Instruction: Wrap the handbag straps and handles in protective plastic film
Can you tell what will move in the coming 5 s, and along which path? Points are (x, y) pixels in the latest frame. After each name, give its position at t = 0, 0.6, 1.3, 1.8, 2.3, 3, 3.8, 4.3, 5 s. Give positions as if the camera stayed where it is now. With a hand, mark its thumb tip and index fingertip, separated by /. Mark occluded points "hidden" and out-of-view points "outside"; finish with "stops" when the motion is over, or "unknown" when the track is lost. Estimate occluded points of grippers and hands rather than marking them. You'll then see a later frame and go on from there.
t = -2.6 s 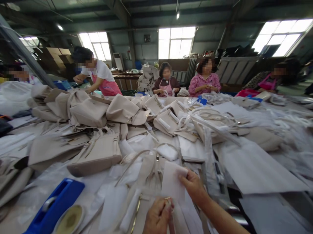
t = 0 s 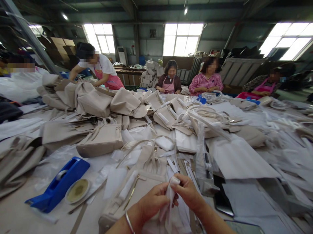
white foam wrapping sheet: (172, 192) (177, 189) (177, 192) (179, 199) (182, 206) (183, 201) (169, 191) (168, 191) hidden
beige handbag with straps: (139, 198) (145, 194) (142, 191) (137, 196) (136, 197) (136, 198) (136, 192) (134, 193) hidden
left hand: (176, 197)/(179, 197) (179, 191)/(178, 204) (179, 195)/(177, 202) (178, 201)/(178, 204) (176, 206)/(179, 208) (178, 202)/(179, 202) (173, 189)/(173, 196) (172, 188)/(172, 196) unknown
right hand: (171, 185)/(174, 190) (178, 177)/(182, 191) (222, 194)/(220, 197) (211, 202)/(214, 211) (185, 200)/(190, 212) (185, 205)/(187, 211) (174, 189)/(173, 191) (172, 186)/(175, 192) unknown

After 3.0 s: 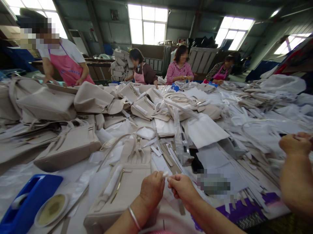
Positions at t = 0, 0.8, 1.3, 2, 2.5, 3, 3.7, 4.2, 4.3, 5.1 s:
white foam wrapping sheet: (166, 177) (152, 173) (151, 173) hidden hidden (163, 174) (160, 185) (162, 185) (164, 184) (163, 182)
beige handbag with straps: (125, 192) (122, 188) (119, 189) hidden hidden (130, 182) (128, 194) (126, 195) stops
left hand: (162, 179)/(163, 179) (155, 170)/(157, 175) (153, 169)/(155, 175) unknown
right hand: (167, 178)/(169, 183) (157, 169)/(156, 172) (154, 168)/(157, 172) unknown

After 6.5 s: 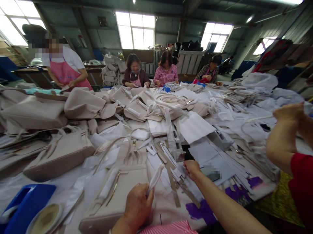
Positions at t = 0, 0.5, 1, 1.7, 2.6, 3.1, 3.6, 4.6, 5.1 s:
white foam wrapping sheet: (156, 177) (161, 179) (160, 179) (151, 178) hidden hidden (148, 175) (101, 197) hidden
beige handbag with straps: (121, 192) (118, 197) (117, 198) (117, 197) hidden hidden (119, 190) (126, 193) (122, 179)
clear plastic film sleeve: (170, 131) (170, 131) (170, 131) (170, 131) (170, 131) (156, 134) (172, 149) (148, 170) (148, 170)
left hand: (150, 190)/(150, 196) (153, 192)/(154, 195) (151, 192)/(153, 189) (150, 188)/(152, 194) unknown
right hand: (183, 163)/(185, 165) (154, 187)/(157, 194) (155, 188)/(156, 193) (151, 185)/(154, 185) (159, 148)/(159, 148) (158, 124)/(160, 123) (176, 148)/(175, 147) unknown

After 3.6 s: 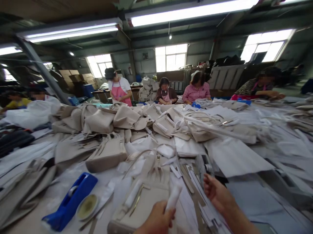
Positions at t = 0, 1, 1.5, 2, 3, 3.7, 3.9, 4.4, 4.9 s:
white foam wrapping sheet: (173, 198) (129, 202) hidden hidden hidden hidden hidden hidden hidden
beige handbag with straps: (144, 201) (150, 208) (148, 191) (156, 190) (140, 166) (116, 195) (133, 199) (138, 213) (140, 216)
clear plastic film sleeve: (202, 175) (173, 191) stops
left hand: (174, 210)/(175, 217) (128, 212)/(130, 210) (127, 191)/(130, 192) (159, 153)/(159, 155) (145, 95)/(148, 96) (114, 130)/(124, 127) (122, 165)/(131, 152) (134, 180)/(140, 183) (138, 189)/(139, 195)

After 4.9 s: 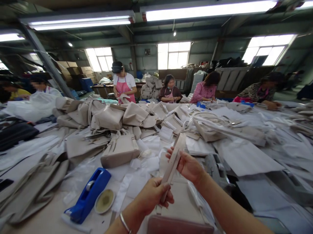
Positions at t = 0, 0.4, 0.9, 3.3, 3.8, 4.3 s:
beige handbag with straps: (179, 208) (170, 204) (170, 198) (169, 190) (173, 207) (179, 218)
clear plastic film sleeve: (200, 201) hidden hidden (134, 149) hidden hidden
left hand: (171, 183)/(170, 189) (172, 182)/(176, 192) (163, 178)/(163, 189) (110, 132)/(111, 133) unknown
right hand: (177, 151)/(173, 149) (170, 176)/(165, 177) (173, 173)/(167, 177) (177, 178)/(172, 181) (180, 187)/(173, 189) (177, 197)/(169, 202)

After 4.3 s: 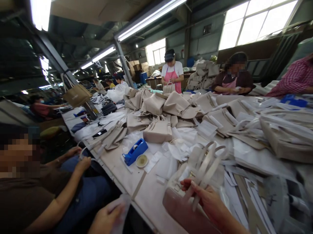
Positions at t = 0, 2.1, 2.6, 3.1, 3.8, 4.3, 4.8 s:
beige handbag with straps: (191, 198) hidden hidden (196, 192) (197, 190) (197, 196) (202, 202)

